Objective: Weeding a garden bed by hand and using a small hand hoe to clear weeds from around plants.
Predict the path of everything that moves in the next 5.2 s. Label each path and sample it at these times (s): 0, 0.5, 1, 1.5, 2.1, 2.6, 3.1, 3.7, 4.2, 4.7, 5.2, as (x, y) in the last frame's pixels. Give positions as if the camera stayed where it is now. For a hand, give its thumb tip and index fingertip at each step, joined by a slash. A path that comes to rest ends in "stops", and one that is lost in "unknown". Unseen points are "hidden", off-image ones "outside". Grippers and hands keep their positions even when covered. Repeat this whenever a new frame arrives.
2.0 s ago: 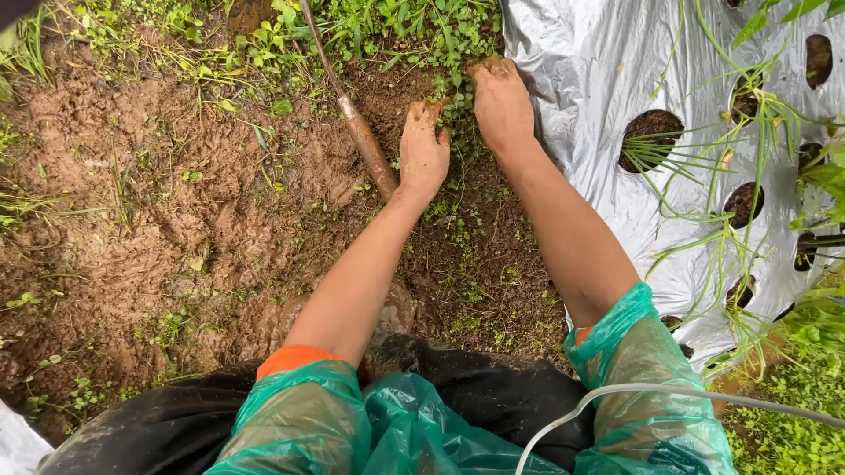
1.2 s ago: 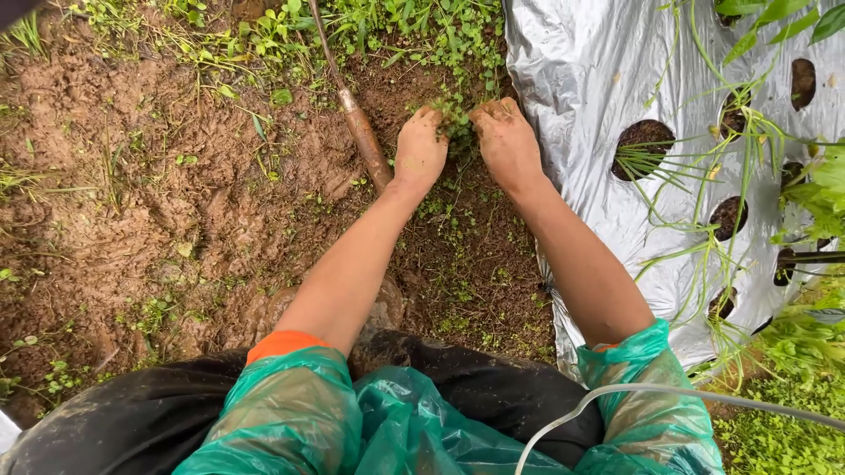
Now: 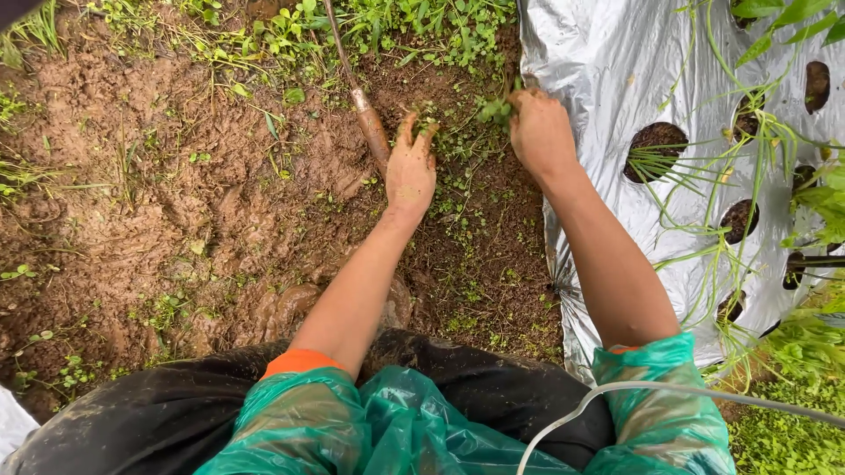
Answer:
bunch of leafy green weeds: (494, 111) (485, 120) (474, 137) (447, 151) (450, 154) (450, 193) (446, 190) (468, 169) (470, 162) (477, 171) (477, 155)
left hand: (429, 160)/(432, 119) (440, 138)/(447, 107) (453, 152)/(444, 120) (437, 167)/(443, 136) (435, 166)/(443, 159) (451, 186)/(456, 174) (429, 197)/(443, 168) (448, 198)/(451, 182) (448, 178)/(457, 152) (476, 144)/(482, 149) (460, 165)/(465, 158)
right hand: (513, 116)/(511, 109) (501, 133)/(513, 101) (502, 144)/(493, 129) (477, 152)/(469, 150) (482, 158)/(469, 151) (476, 176)/(459, 172) (482, 197)/(445, 155) (468, 155)/(492, 108) (488, 176)/(481, 174) (488, 201)/(481, 183) (496, 137)/(508, 104)

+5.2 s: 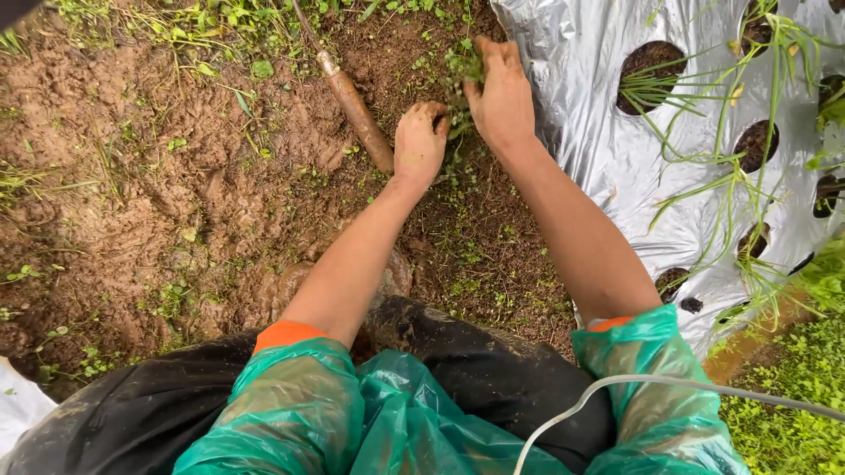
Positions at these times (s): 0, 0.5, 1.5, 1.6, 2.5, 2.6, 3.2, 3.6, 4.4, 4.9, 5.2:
bunch of leafy green weeds: (457, 106) (455, 113) (448, 132) (446, 133) (424, 163) (419, 162) (413, 146) (421, 147) (421, 160) (433, 173) (431, 168)
left hand: (441, 118)/(445, 111) (434, 131)/(434, 120) (430, 158)/(422, 122) (428, 158)/(419, 116) (426, 176)/(417, 151) (430, 177)/(420, 157) (414, 150)/(423, 138) (412, 150)/(417, 128) (402, 139)/(421, 103) (409, 164)/(413, 166) (418, 222)/(409, 206)
right hand: (472, 82)/(480, 42) (492, 124)/(477, 102) (480, 135)/(462, 88) (467, 126)/(462, 75) (467, 165)/(438, 142) (457, 186)/(426, 148) (489, 146)/(468, 103) (449, 137)/(450, 124) (518, 172)/(481, 134) (474, 222)/(460, 209) (482, 201)/(466, 188)

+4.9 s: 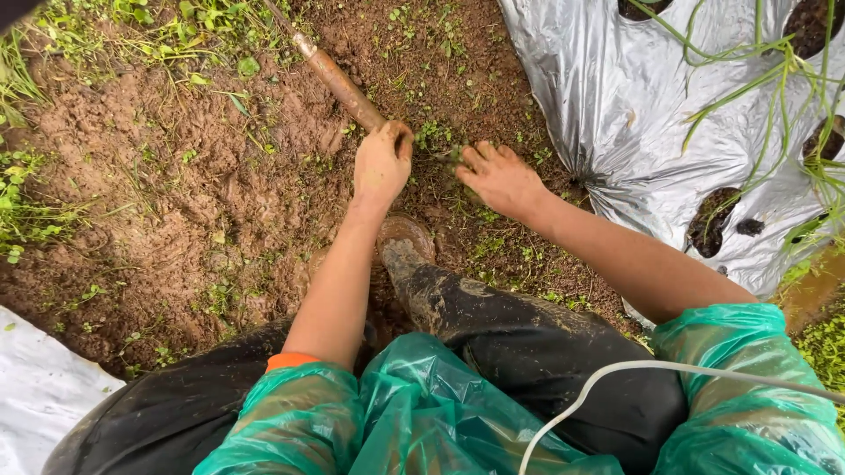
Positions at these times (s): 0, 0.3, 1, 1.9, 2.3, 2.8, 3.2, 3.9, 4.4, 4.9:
bunch of leafy green weeds: (433, 142) (431, 138) (431, 113) (410, 93) (415, 116) (412, 89) (391, 101) (426, 67) (419, 89) (438, 54)
left hand: (409, 138)/(414, 139) (429, 195)/(419, 180) (403, 120)/(406, 96) (391, 100)/(398, 80) (408, 141)/(407, 128) (390, 112)/(395, 99) (395, 108)/(401, 90) (420, 85)/(424, 72) (410, 99)/(417, 78) (425, 89)/(432, 64)
right hand: (483, 186)/(467, 174) (489, 162)/(471, 152) (470, 110)/(443, 94) (475, 69)/(446, 54) (430, 117)/(427, 110) (446, 74)/(447, 63) (467, 61)/(455, 49) (438, 65)/(436, 61) (477, 66)/(455, 60) (472, 41)/(441, 5)

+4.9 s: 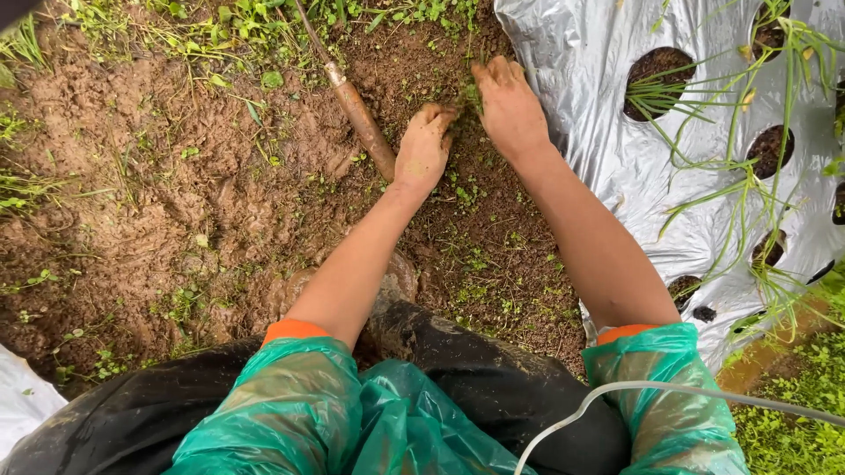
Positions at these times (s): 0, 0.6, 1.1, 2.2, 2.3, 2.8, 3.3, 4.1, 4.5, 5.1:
bunch of leafy green weeds: (461, 106) (481, 172) (441, 163) (434, 168) (433, 167) (411, 122) (350, 109) (84, 278) (17, 264) (47, 274)
left hand: (442, 134)/(453, 113) (472, 194)/(473, 186) (430, 159)/(436, 150) (412, 195)/(418, 188) (414, 196)/(423, 191) (387, 128)/(391, 119) (294, 130)/(318, 145) (83, 307)/(98, 271) (37, 282)/(51, 250) (84, 276)/(61, 241)
right hand: (495, 101)/(473, 65) (496, 188)/(490, 158) (500, 169)/(488, 162) (466, 156)/(447, 152) (464, 156)/(445, 152) (387, 150)/(406, 112) (366, 143)/(351, 79) (76, 284)/(61, 296) (58, 297)/(33, 219) (83, 320)/(6, 263)

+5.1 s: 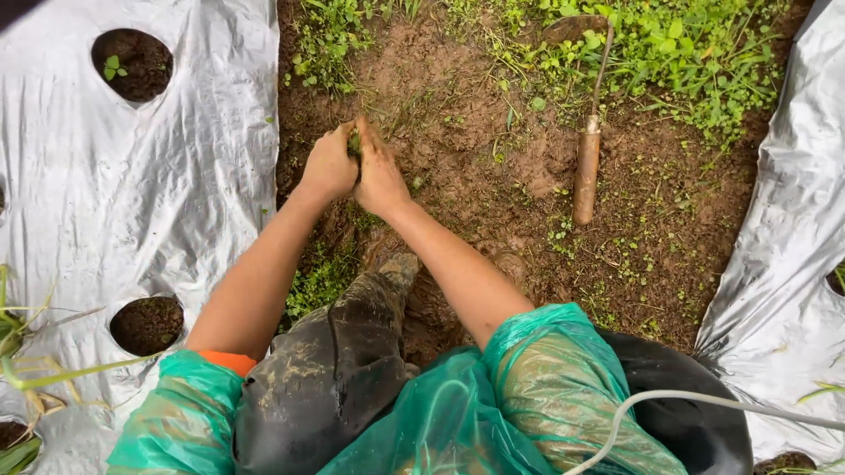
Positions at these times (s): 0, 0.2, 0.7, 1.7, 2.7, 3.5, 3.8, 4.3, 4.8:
small hand hoe with wooden handle: (593, 125) (593, 125) (593, 125) (593, 125) (593, 125) (566, 126) (596, 101) (599, 107) (581, 109)
bunch of leafy green weeds: (354, 142) (352, 160) hidden hidden hidden hidden hidden hidden hidden
left hand: (355, 158)/(357, 127) (350, 180)/(349, 157) (505, 102)/(466, 130) (503, 120)/(494, 118) (540, 119)/(543, 106) (495, 115)/(496, 118) (476, 112)/(476, 114) (454, 103)/(454, 112) (439, 105)/(438, 112)
right hand: (370, 184)/(362, 121) (357, 206)/(355, 192) (525, 108)/(528, 132) (579, 153)/(577, 148) (720, 119)/(717, 106) (542, 148)/(549, 149) (586, 113)/(586, 113) (587, 122)/(589, 124) (571, 127)/(570, 125)

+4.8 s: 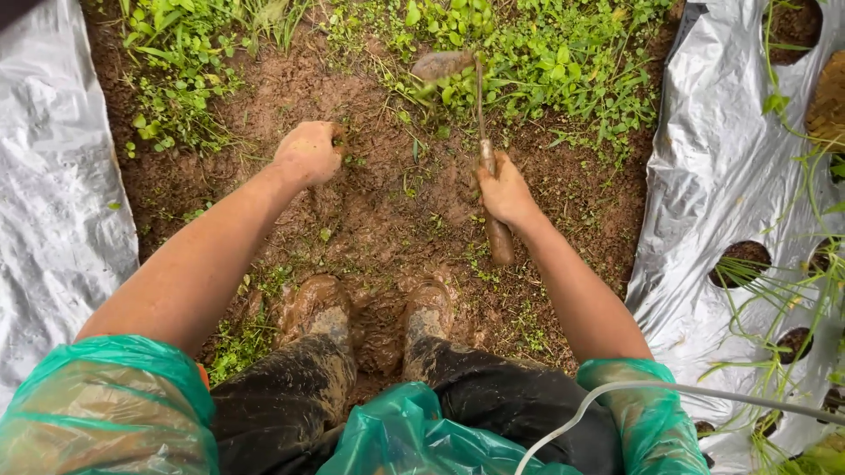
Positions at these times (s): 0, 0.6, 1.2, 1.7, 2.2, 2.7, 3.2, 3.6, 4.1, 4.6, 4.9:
small hand hoe with wooden handle: (486, 150) (470, 162) (501, 151) (487, 168) (483, 181) (495, 97) (496, 100) (482, 118) (477, 130) (457, 167) (466, 168)
left hand: (335, 155)/(337, 161) (339, 159)/(335, 136) (337, 180)/(339, 174) (345, 142)/(348, 137) (356, 134)/(353, 114) (337, 134)/(338, 112) (331, 132)/(328, 118) (326, 134)/(324, 122) (317, 133)/(315, 125) (323, 124)/(323, 111) (347, 149)/(356, 117)
right hand: (478, 173)/(477, 168) (466, 186)/(466, 174) (489, 172)/(490, 160) (476, 194)/(475, 185) (474, 212)/(475, 192) (471, 119)/(468, 117) (468, 132)/(470, 115) (459, 156)/(465, 133) (460, 165)/(461, 143) (457, 208)/(452, 180) (461, 203)/(452, 175)

